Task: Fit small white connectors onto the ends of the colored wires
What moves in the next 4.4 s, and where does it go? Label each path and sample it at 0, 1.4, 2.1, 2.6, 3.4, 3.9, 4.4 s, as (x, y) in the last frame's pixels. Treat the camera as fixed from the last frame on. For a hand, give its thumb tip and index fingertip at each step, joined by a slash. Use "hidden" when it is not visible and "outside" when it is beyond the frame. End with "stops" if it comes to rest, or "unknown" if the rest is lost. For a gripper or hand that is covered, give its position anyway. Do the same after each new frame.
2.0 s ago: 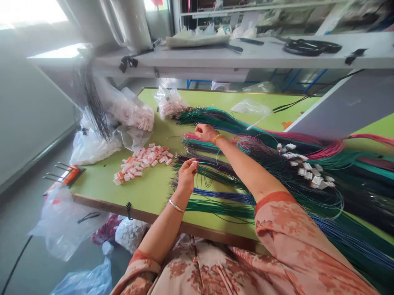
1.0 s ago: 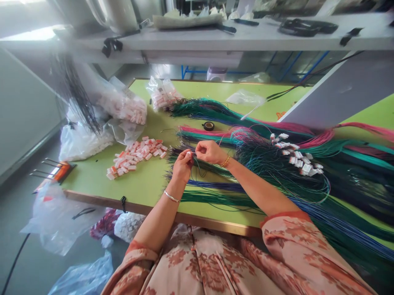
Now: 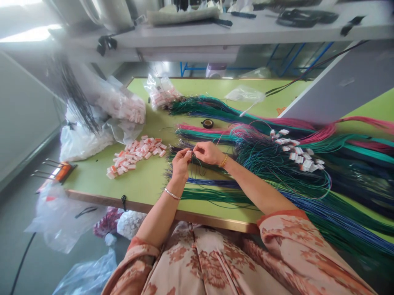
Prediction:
black tape roll: (207, 124) (207, 124) (203, 118) (206, 150) (200, 150) (196, 151) (206, 149)
small white connector with wires: (190, 152) (205, 148) (198, 149) (199, 151) (201, 154) (194, 154) (196, 153)
left hand: (192, 151)/(189, 150) (210, 152)/(207, 155) (203, 147)/(200, 154) unknown
right hand: (195, 154)/(194, 155) (211, 151)/(208, 148) (204, 120)/(203, 125) (206, 153)/(209, 157) (202, 141)/(203, 143) (193, 146)/(195, 141) (203, 153)/(211, 145)

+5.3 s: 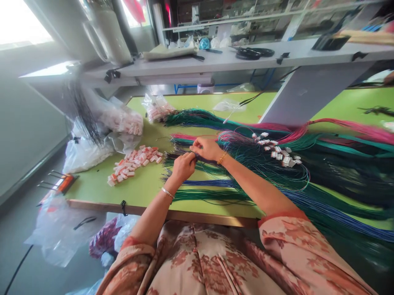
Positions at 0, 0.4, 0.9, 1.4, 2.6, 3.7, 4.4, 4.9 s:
black tape roll: hidden hidden (198, 165) (197, 171) hidden (197, 145) stops
small white connector with wires: (193, 157) (189, 157) (190, 160) (191, 161) hidden (188, 156) (280, 127) (268, 142)
right hand: (192, 148)/(195, 149) (186, 151)/(185, 145) (197, 157)/(199, 165) (195, 163)/(195, 165) (186, 152)/(184, 142) (192, 159)/(194, 160) (260, 134)/(260, 137) (264, 140)/(272, 136)

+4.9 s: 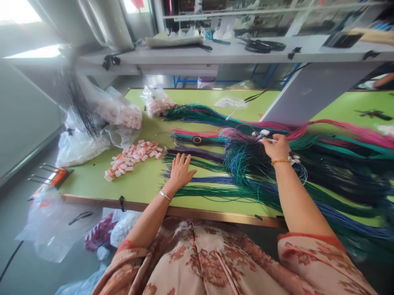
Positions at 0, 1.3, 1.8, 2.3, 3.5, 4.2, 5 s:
small white and orange connector: hidden hidden (132, 174) hidden (163, 178) stops
left hand: (195, 170)/(190, 156) (132, 177)/(136, 175) (135, 178)/(135, 170) unknown
right hand: (265, 138)/(273, 135) (172, 188)/(173, 188) (172, 187)/(171, 187) (171, 185)/(171, 186) (172, 182)/(173, 183) (170, 184)/(170, 185) (178, 174)/(180, 175)

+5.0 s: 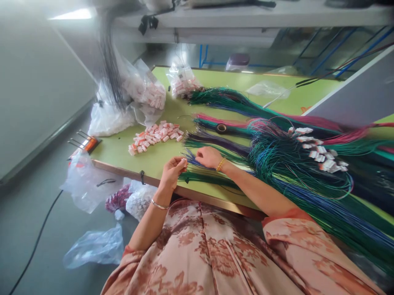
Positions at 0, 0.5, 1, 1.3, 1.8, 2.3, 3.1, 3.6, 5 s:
small white and orange connector: (184, 161) (185, 161) (187, 156) (190, 156) (190, 156) (190, 158) (187, 156) (189, 156) (193, 154)
thin dark green wire: hidden hidden hidden hidden hidden hidden (199, 142) (192, 137) (197, 155)
left hand: (187, 159)/(185, 160) (188, 159)/(186, 160) (188, 155)/(187, 154) (190, 154)/(189, 154) (192, 155)/(189, 155) (193, 157)/(190, 159) (190, 155)/(188, 156) (192, 154)/(190, 155) (195, 153)/(193, 153)
right hand: (197, 158)/(199, 159) (195, 154)/(195, 155) (193, 157)/(196, 159) (196, 159)/(199, 164) (196, 158)/(200, 164) (194, 163)/(195, 166) (202, 144)/(200, 144) (193, 139)/(193, 140) (198, 159)/(199, 162)

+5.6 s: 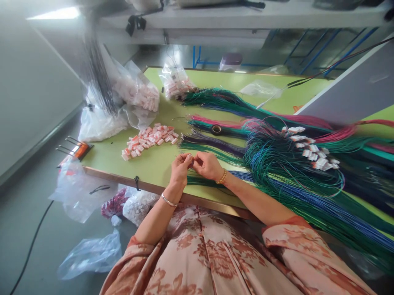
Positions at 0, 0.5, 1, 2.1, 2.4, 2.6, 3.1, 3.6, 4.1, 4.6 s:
thin dark wire: hidden hidden (198, 135) (185, 134) (194, 149) (198, 154) (198, 157) (199, 159) hidden hidden
right hand: (193, 161)/(195, 164) (200, 138)/(200, 139) (203, 139)/(201, 138) (187, 138)/(188, 139) (195, 150)/(196, 151) (199, 157)/(200, 157) (200, 159)/(202, 160) (201, 161)/(203, 163) (207, 133)/(205, 134) (207, 132)/(205, 132)

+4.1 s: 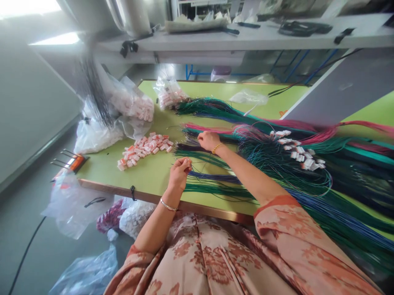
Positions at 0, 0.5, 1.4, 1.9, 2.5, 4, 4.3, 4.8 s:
thin dark wire: hidden (198, 138) (194, 159) (194, 159) (194, 160) hidden hidden hidden
thin teal wire: hidden hidden hidden hidden hidden (196, 133) (196, 133) (191, 144)
right hand: (200, 140)/(199, 142) (201, 140)/(199, 139) (195, 160)/(196, 161) (194, 160)/(196, 163) (195, 161)/(196, 164) (198, 137)/(196, 136) (198, 136)/(198, 137) (193, 147)/(192, 148)

